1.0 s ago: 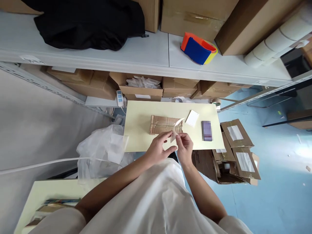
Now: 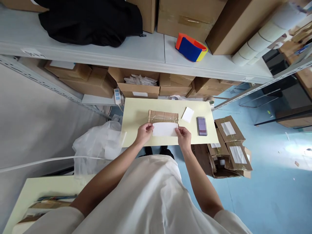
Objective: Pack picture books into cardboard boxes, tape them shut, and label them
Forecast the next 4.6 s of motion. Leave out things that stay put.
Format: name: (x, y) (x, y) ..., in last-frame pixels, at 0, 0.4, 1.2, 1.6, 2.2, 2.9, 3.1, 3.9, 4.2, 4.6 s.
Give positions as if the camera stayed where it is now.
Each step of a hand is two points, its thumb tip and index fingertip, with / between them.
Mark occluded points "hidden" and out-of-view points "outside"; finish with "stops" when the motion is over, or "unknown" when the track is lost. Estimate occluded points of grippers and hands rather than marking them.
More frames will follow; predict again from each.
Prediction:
taped cardboard parcel: (163, 118) (163, 118) (163, 118) (163, 118) (163, 118) (163, 118) (163, 122) (202, 129) (261, 152) (276, 149)
white shipping label: (165, 129) (165, 122) (170, 111) (166, 117) (163, 121) (164, 121) (162, 120) (198, 129) (258, 151) (273, 145)
left hand: (154, 127)/(153, 128) (153, 118)/(152, 116) (153, 120)/(157, 116) (157, 116)/(156, 116) (153, 119)/(153, 114) (155, 123)/(154, 113) (148, 120)/(146, 112) unknown
right hand: (176, 128)/(176, 129) (174, 119)/(174, 117) (182, 110)/(185, 105) (177, 116)/(180, 113) (172, 123)/(175, 117) (167, 131)/(170, 121) (176, 130)/(178, 123) (216, 142)/(216, 136) (271, 167)/(279, 169) (243, 163)/(246, 162)

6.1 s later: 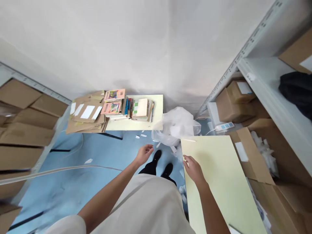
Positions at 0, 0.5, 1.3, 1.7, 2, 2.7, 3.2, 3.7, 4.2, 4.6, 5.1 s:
pink picture book: (115, 95) (115, 95) (115, 95) (114, 100) (112, 103) (150, 136) (196, 195) (217, 204) (223, 202) (236, 210) (236, 221)
left hand: (155, 149)/(154, 148) (126, 131)/(126, 130) (108, 93)/(112, 91) (106, 101)/(108, 101) (103, 105)/(107, 107) (141, 136)/(143, 135) (184, 186)/(185, 180) (203, 191)/(199, 185) (211, 185)/(207, 182) (223, 189)/(217, 193) (223, 206)/(217, 200)
right hand: (185, 161)/(181, 157) (150, 139)/(148, 136) (116, 99)/(114, 96) (118, 103)/(116, 102) (119, 105)/(115, 104) (158, 139)/(164, 136) (216, 212)/(215, 205) (244, 230)/(236, 221) (245, 224)/(245, 217) outside/(254, 230) outside

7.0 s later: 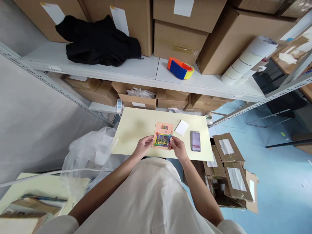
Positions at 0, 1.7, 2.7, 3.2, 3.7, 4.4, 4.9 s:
pink picture book: (163, 136) (132, 117) stops
orange and blue tape dispenser: (180, 69) (180, 69) (180, 69) (180, 69) (184, 71) (173, 139) (174, 138)
left hand: (156, 141)/(155, 137) (128, 124)/(129, 119) (137, 132)/(133, 124) (179, 77)/(177, 75) (187, 83)/(180, 73) (171, 145)/(169, 138) (167, 147)/(164, 142)
right hand: (169, 141)/(168, 137) (136, 124)/(135, 121) (150, 134)/(152, 130) (199, 66)/(196, 69) (192, 80)/(194, 74) (176, 146)/(179, 141) (189, 145)/(192, 142)

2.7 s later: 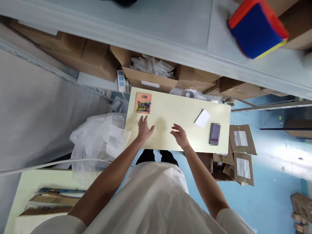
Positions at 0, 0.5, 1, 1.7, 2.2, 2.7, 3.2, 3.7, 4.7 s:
orange and blue tape dispenser: (257, 29) (257, 29) (272, 42) (194, 132) stops
left hand: (154, 126)/(148, 114) (256, 54)/(243, 46) (270, 71)/(265, 47) (191, 139)/(188, 131) (186, 141)/(182, 135) (181, 145)/(175, 141) (117, 216)/(116, 204) outside (89, 179)/(82, 171)
right hand: (172, 131)/(173, 124) (304, 31)/(282, 37) (274, 63)/(279, 50) (196, 140)/(198, 135) (208, 139)/(210, 134) (208, 138)/(207, 131) (137, 188)/(130, 177) (112, 216)/(106, 211) (107, 177)/(93, 175)

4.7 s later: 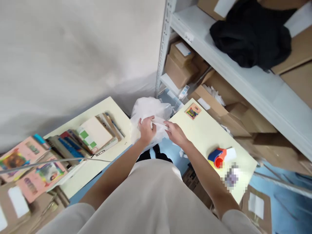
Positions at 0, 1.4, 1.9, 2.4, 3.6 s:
pink picture book: (193, 111) (193, 111) (193, 111) (194, 113) (199, 145)
translucent foam wrapping sheet: (157, 127) (199, 136) (196, 133) stops
right hand: (166, 130)/(162, 123) (204, 143)/(208, 134) (192, 144)/(198, 139) (196, 117)/(194, 117) (199, 149)/(200, 149)

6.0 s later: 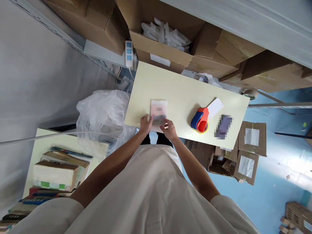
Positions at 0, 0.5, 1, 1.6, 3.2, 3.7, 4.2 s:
pink picture book: (158, 113) (156, 108) (149, 81) (148, 85) hidden hidden hidden
translucent foam wrapping sheet: (158, 112) (156, 106) (149, 80) (148, 85) hidden hidden hidden

